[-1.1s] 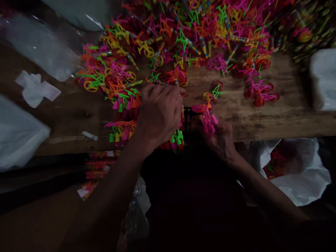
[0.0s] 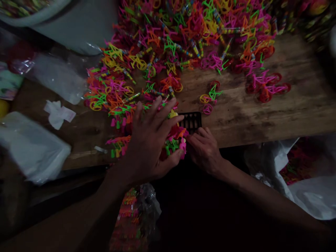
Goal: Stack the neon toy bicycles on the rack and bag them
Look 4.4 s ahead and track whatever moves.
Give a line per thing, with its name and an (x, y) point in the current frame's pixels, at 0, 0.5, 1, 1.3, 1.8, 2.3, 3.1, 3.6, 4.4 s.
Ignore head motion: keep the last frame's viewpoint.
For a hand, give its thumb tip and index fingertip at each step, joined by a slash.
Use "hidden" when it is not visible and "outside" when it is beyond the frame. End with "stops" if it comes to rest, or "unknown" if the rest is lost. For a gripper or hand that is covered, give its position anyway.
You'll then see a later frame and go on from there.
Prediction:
pink toy bicycle with green handlebars: hidden hidden hidden (213, 56) (215, 61) (209, 94) (194, 110) (187, 115) (183, 115)
left hand: (181, 146)/(187, 119) (183, 136)/(189, 118) (188, 133)/(185, 107) (188, 132)/(187, 108) (191, 133)/(186, 104) (180, 109)/(180, 89) (171, 106)/(182, 94) (171, 106)/(183, 94) (173, 105)/(176, 105)
right hand: (187, 142)/(183, 145) (186, 141)/(183, 146) (188, 139)/(186, 142) (230, 51)/(224, 55) (228, 62)/(222, 65) (212, 106)/(210, 105) (189, 114)/(189, 120) (188, 117)/(185, 123) (187, 115)/(182, 118)

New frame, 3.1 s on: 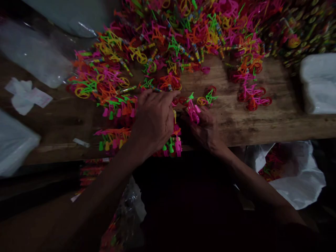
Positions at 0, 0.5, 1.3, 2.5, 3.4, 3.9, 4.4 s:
pink toy bicycle with green handlebars: (193, 110) (184, 114) (181, 114) (179, 119) stops
green toy bicycle with pink wheels: hidden hidden hidden hidden (208, 127) (192, 138) (183, 141)
left hand: (171, 104)/(182, 94) (171, 104)/(182, 94) (172, 104)/(174, 104) (181, 102)/(182, 102) unknown
right hand: (186, 114)/(185, 120) (185, 116)/(181, 123) (183, 115)/(178, 118) (191, 103)/(187, 107) (203, 136)/(200, 136) (191, 141)/(187, 144) (188, 141)/(182, 144)

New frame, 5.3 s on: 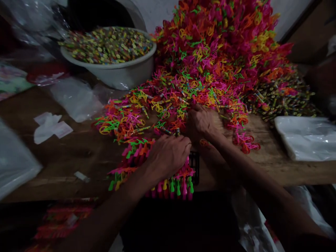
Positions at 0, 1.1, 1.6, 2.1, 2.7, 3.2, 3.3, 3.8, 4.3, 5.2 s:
yellow toy bicycle with red wheels: hidden (210, 129) (215, 156) (198, 156) (186, 147) hidden hidden hidden hidden hidden
orange toy bicycle with yellow wheels: hidden hidden hidden hidden hidden hidden hidden hidden (209, 161) (215, 171)
left hand: (188, 144)/(187, 147) (188, 143)/(187, 145) (196, 150)/(193, 136) (194, 156)/(197, 138) (197, 151)/(196, 134) (195, 150)/(197, 138) (195, 150)/(198, 138) (195, 151)/(197, 140) (196, 150)/(196, 133) (196, 151)/(198, 139)
right hand: (192, 115)/(190, 116) (218, 138)/(214, 139) (213, 169)/(208, 165) (196, 160)/(189, 156) (192, 156)/(184, 151) (205, 138)/(201, 141) (204, 127)/(202, 130) (193, 113)/(191, 113) (222, 164)/(223, 163) (210, 177)/(208, 181)

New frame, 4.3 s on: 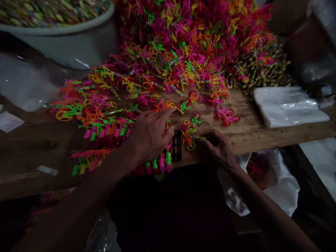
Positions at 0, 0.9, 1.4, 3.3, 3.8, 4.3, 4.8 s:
orange toy bicycle with yellow wheels: (188, 137) (193, 144) (179, 154) hidden (175, 159) stops
green toy bicycle with yellow wheels: hidden hidden hidden (173, 100) (194, 130) (190, 129) (178, 130)
left hand: (173, 126)/(174, 110) (172, 127)/(175, 116) (172, 127)/(175, 117) (175, 148)/(178, 118) (179, 123)/(171, 101) (170, 123)/(175, 123) (168, 122)/(176, 118)
right hand: (202, 139)/(204, 138) (189, 151)/(188, 155) (180, 156)/(177, 162) (190, 106)/(187, 108) (201, 138)/(197, 139) (187, 136)/(183, 133) (179, 136)/(174, 132)

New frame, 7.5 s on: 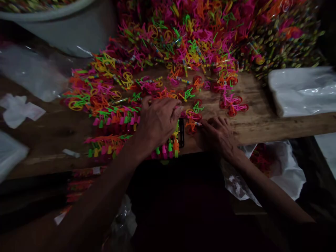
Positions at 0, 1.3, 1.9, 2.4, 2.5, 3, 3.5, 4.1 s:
orange toy bicycle with red wheels: (191, 122) (181, 141) (182, 139) (181, 147) stops
pink toy bicycle with green handlebars: hidden hidden hidden hidden hidden (158, 86) (198, 123) (187, 119)
left hand: (179, 108)/(182, 108) (186, 139)/(186, 127) (185, 134)/(181, 134) (193, 146)/(184, 133) (193, 150)/(183, 134) (187, 144)/(183, 134) (190, 127)/(186, 107) (175, 111)/(180, 107)
right hand: (201, 129)/(197, 125) (185, 148)/(176, 144) (183, 146)/(178, 146) (175, 88)/(171, 92) (158, 79)/(157, 83) (166, 80)/(165, 80) (199, 129)/(194, 122) (184, 122)/(177, 118)

